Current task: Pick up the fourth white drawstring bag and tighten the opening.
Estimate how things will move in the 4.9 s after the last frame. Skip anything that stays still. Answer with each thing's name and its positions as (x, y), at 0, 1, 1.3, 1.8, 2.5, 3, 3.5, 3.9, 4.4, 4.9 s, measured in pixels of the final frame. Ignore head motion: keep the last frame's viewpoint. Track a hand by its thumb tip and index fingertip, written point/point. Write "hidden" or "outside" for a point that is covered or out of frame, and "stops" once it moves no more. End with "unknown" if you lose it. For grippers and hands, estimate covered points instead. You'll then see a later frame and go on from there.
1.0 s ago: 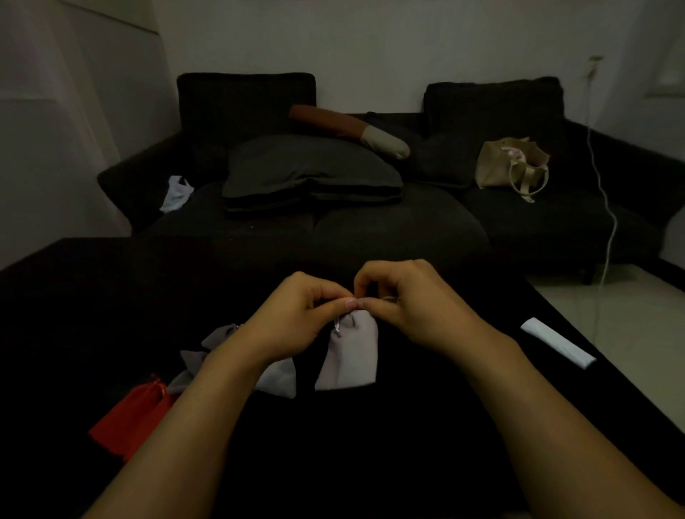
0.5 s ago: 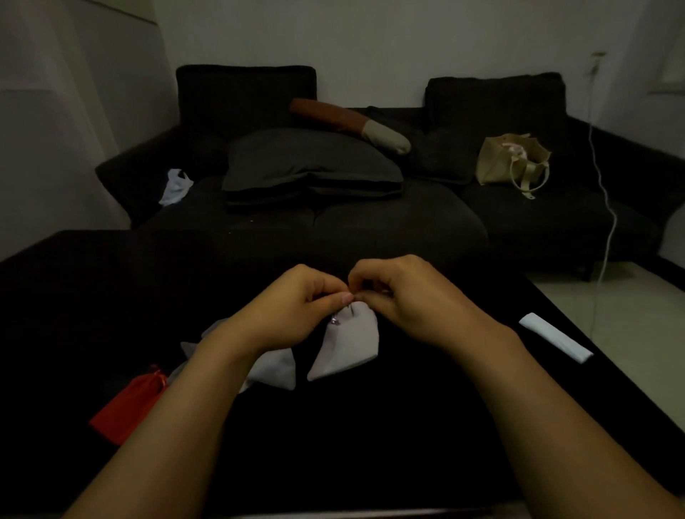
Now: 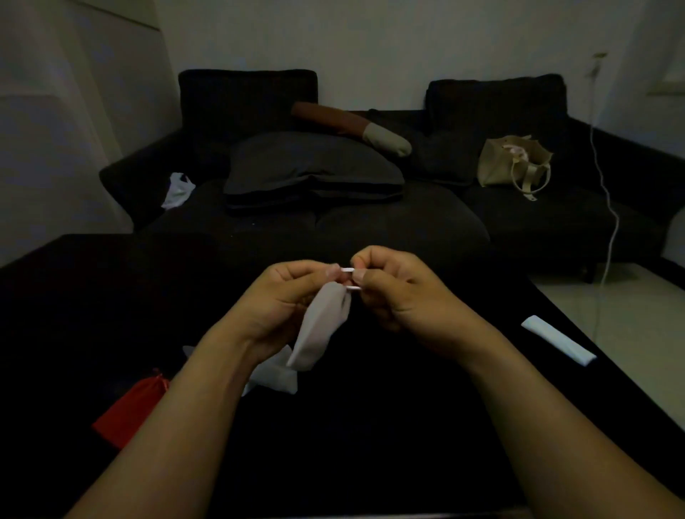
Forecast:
small white drawstring bag: (321, 323) (363, 349) (375, 334) (362, 316) (363, 323) (379, 339) (373, 319) (376, 292) (356, 281) (349, 283)
left hand: (337, 274)/(351, 285) (362, 305)/(367, 267) (363, 285)/(366, 258) (353, 269)/(358, 256) (352, 276)/(363, 260) (369, 293)/(385, 278) (362, 264)/(371, 267) (351, 253)/(361, 257) (342, 247)/(349, 244) (340, 246)/(346, 239)
right hand: (351, 274)/(353, 283) (361, 292)/(355, 285) (366, 279)/(362, 277) (363, 277)/(354, 273) (368, 272)/(351, 286) (368, 272)/(376, 290) (370, 257)/(373, 270) (383, 236)/(373, 257) (378, 239)/(375, 267) (382, 233)/(377, 258)

